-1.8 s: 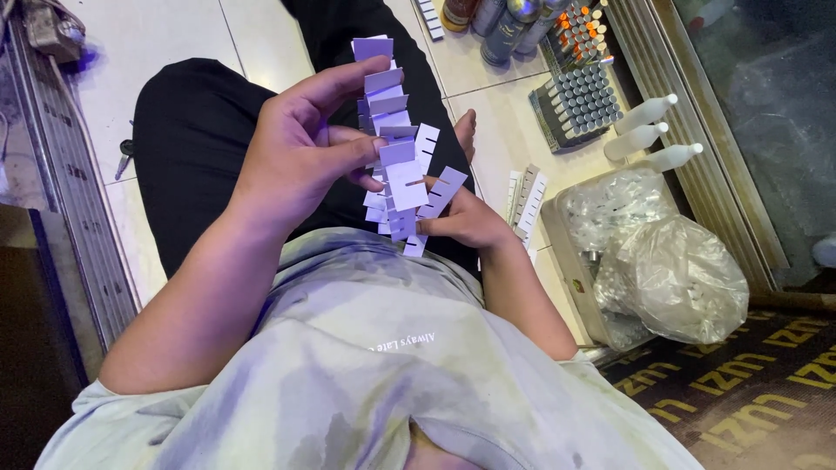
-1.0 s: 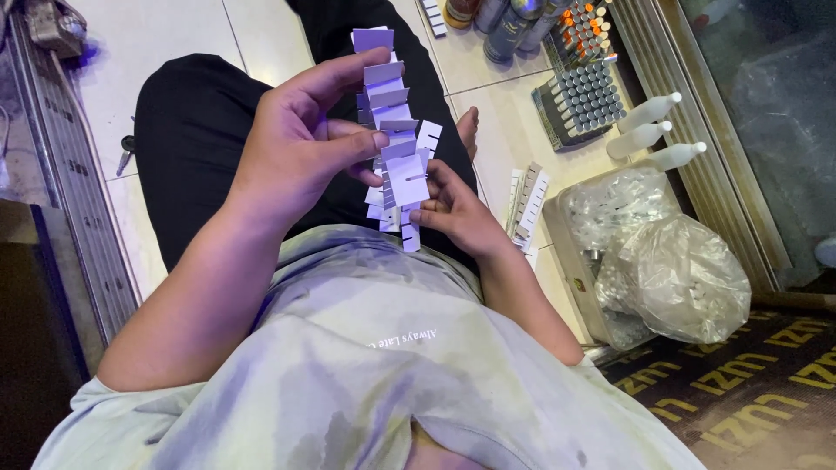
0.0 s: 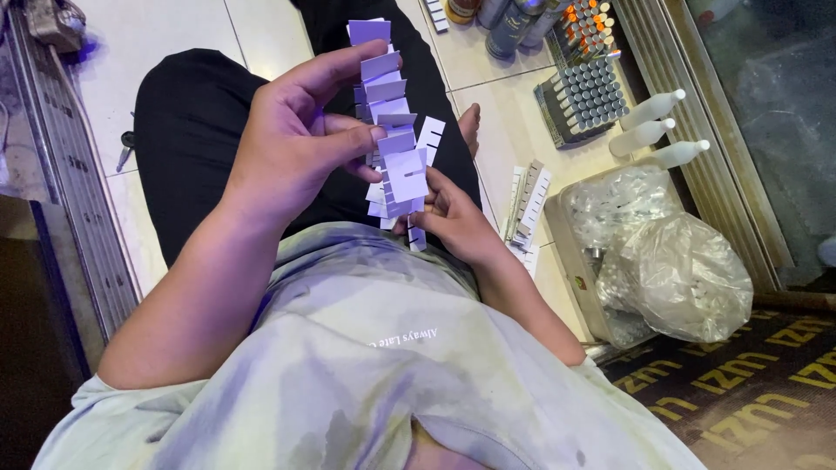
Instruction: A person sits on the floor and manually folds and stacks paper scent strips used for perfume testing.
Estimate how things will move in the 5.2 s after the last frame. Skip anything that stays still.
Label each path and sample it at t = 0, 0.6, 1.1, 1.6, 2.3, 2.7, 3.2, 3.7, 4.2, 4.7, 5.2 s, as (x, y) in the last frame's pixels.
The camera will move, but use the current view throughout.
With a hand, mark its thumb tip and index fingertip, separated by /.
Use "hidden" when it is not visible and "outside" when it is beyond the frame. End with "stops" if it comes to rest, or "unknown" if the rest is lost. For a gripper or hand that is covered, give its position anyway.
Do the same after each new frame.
right hand: (407, 216)/(394, 172) (419, 214)/(398, 179) (421, 213)/(400, 183) (413, 207)/(398, 181) (414, 217)/(417, 193) (419, 215)/(425, 208) (426, 211)/(424, 209) (429, 211)/(417, 206) (477, 170)/(487, 154) (500, 152)/(490, 151) (423, 219)/(444, 222)

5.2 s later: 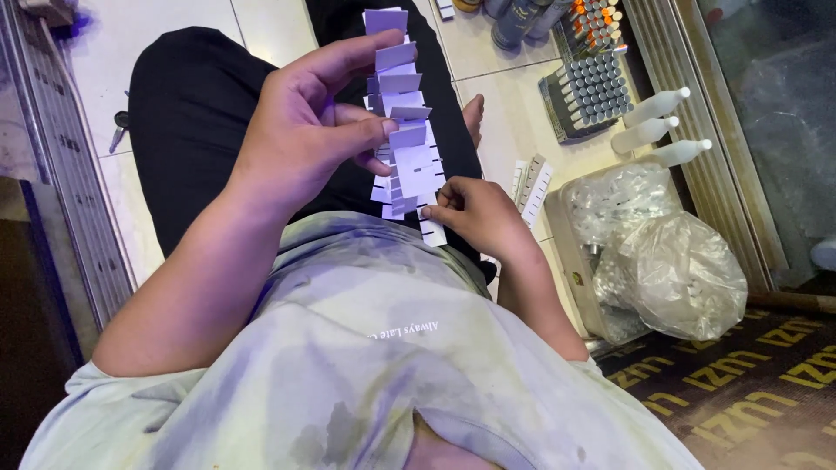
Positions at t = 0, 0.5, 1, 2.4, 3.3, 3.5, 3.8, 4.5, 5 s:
interlocked white slotted strip assembly: (405, 110) (404, 107) (405, 109) (407, 114) (408, 116) (409, 117) (414, 122) (421, 135) (431, 146)
single white slotted strip: (430, 215) (473, 179) (444, 181) (428, 189) (417, 206) (411, 211) hidden hidden hidden
left hand: (397, 128)/(398, 40) (399, 129)/(394, 38) (396, 129)/(396, 38) (401, 137)/(401, 46) (403, 137)/(400, 50) (400, 137)/(402, 48) (406, 145)/(409, 56) (418, 159)/(423, 64) (414, 168)/(441, 84)
right hand: (426, 211)/(447, 214) (468, 196)/(481, 188) (446, 194)/(457, 187) (433, 200)/(443, 194) (423, 206)/(428, 198) (422, 211)/(428, 201) (481, 160)/(466, 142) (455, 178)/(442, 129) (502, 128)/(484, 61)

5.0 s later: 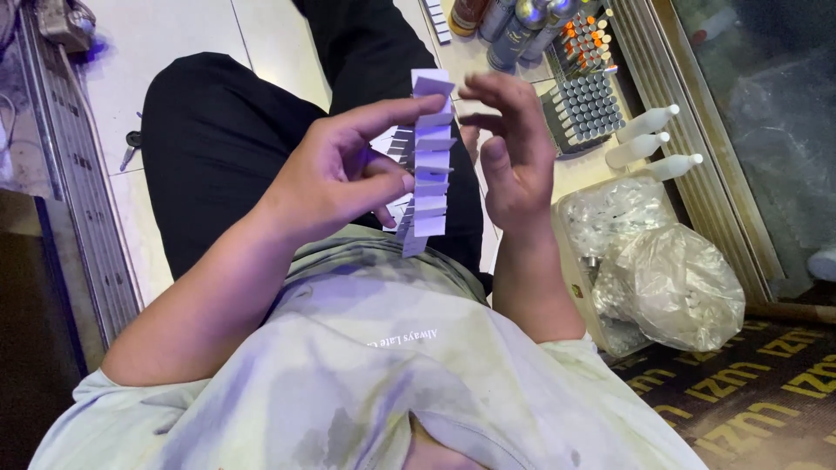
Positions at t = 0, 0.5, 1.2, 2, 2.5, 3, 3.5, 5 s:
interlocked white slotted strip assembly: (431, 159) (442, 170) (455, 152) (462, 132) (456, 129) (448, 128) (436, 139) (427, 127)
left hand: (415, 180)/(439, 102) (428, 201)/(459, 130) (427, 202)/(443, 101) (421, 164)/(440, 101) (456, 221)/(466, 166) (451, 188)/(459, 180) (452, 178)/(441, 203) (407, 128)/(446, 173)
right hand: (496, 142)/(479, 81) (474, 78)/(462, 99) (484, 62)/(489, 89) (517, 28)/(516, 67) (512, 30)/(513, 68) (516, 32)/(501, 54) (496, 39)/(428, 37) (463, 116)/(396, 77)

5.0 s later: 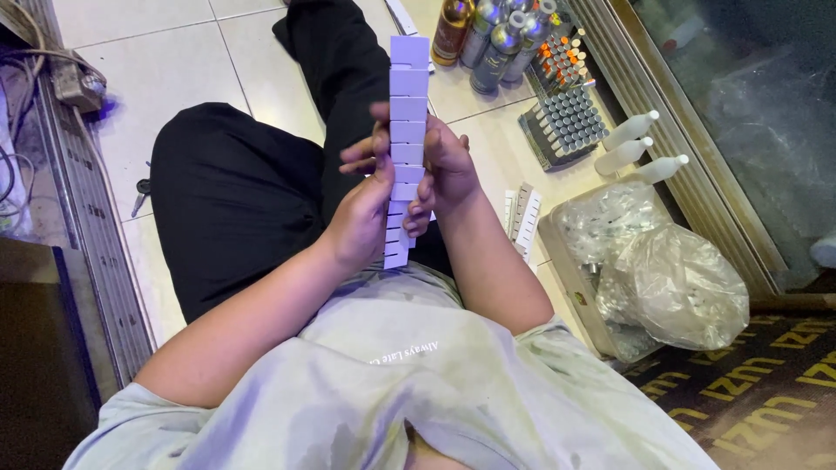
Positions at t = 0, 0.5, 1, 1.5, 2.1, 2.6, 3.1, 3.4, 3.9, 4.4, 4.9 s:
interlocked white slotted strip assembly: (406, 150) (407, 146) (410, 151) (414, 153) (365, 119) (339, 118) (343, 122) (346, 129) (347, 103) (333, 76) (292, 44)
bunch of loose white slotted strips: (375, 165) (375, 165) (375, 165) (375, 165) (375, 165) (396, 182) (418, 166) (452, 139) (483, 138) (480, 123) hidden
left hand: (387, 153)/(428, 191) (379, 148)/(433, 181) (393, 158)/(430, 192) (396, 155)/(433, 191) (345, 129)/(388, 164) (315, 112)/(362, 144) (322, 114)/(365, 146) (327, 113)/(364, 144) (329, 84)/(363, 114) (312, 63)/(354, 93) (273, 34)/(322, 61)
right hand: (438, 138)/(375, 109) (435, 134)/(384, 74) (435, 118)/(378, 67) (441, 85)/(388, 66) (403, 102)/(417, 115) (384, 203)/(411, 182) (411, 176)/(429, 159) (449, 149)/(472, 121) (481, 146)/(494, 126) (479, 145)/(500, 123) outside

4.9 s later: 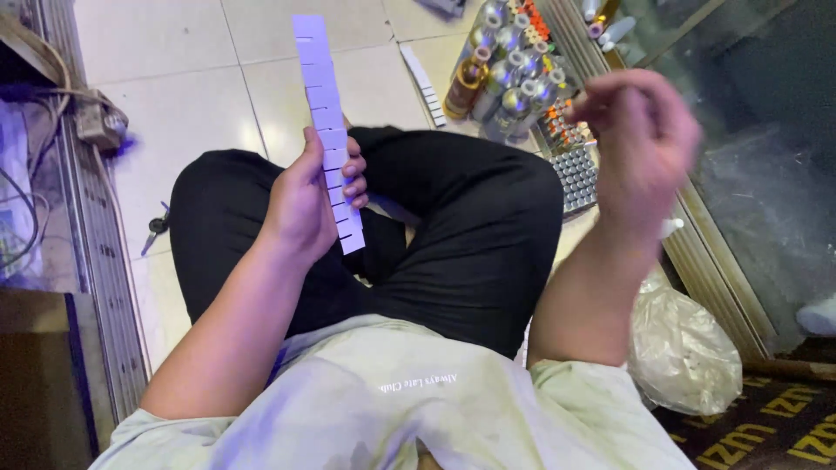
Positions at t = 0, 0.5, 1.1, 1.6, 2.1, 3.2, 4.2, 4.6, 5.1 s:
interlocked white slotted strip assembly: (328, 133) (336, 129) (241, 189) (182, 161) (283, 162) (361, 129) (373, 160) (372, 164) (375, 167)
left hand: (310, 124)/(354, 149) (311, 116)/(366, 144) (219, 147)/(291, 144) (110, 112)/(214, 130) (248, 124)/(305, 141) (354, 121)/(374, 137) (380, 163)/(372, 167) (380, 168)/(370, 167) (381, 168)/(366, 162)
right hand: (624, 87)/(592, 87) (496, 329)/(501, 302) (343, 145)/(323, 84) (521, 66)/(442, 52) outside (391, 148)/(394, 139) (379, 181)/(383, 181) (380, 185)/(383, 185) (387, 214)/(396, 208)

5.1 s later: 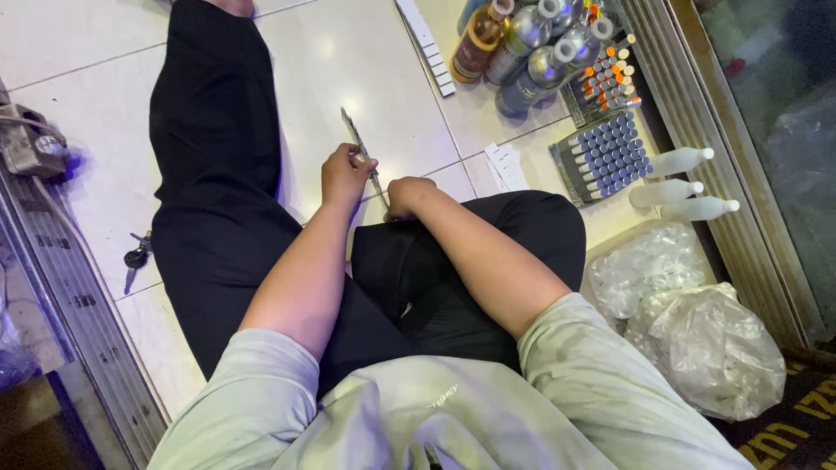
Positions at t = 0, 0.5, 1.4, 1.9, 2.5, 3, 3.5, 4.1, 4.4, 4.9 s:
interlocked white slotted strip assembly: (367, 159) (370, 160) (372, 153) (373, 151) (372, 151) (372, 146) (373, 141) stops
left hand: (375, 161)/(356, 152) (373, 161)/(354, 147) (367, 162)/(353, 150) (370, 165)/(353, 153) (366, 169)/(355, 156) (355, 172)/(347, 147) (354, 171)/(358, 163) (378, 177)/(360, 166) (377, 175)/(360, 165) (372, 166)/(360, 165)
right hand: (386, 216)/(396, 204) (397, 220)/(402, 209) (406, 194)/(412, 187) (405, 190)/(412, 185) (401, 192)/(411, 184) (404, 182)/(412, 177) (404, 173)/(413, 170) (392, 170)/(399, 170) (398, 166)/(402, 165) (387, 171)/(391, 170)

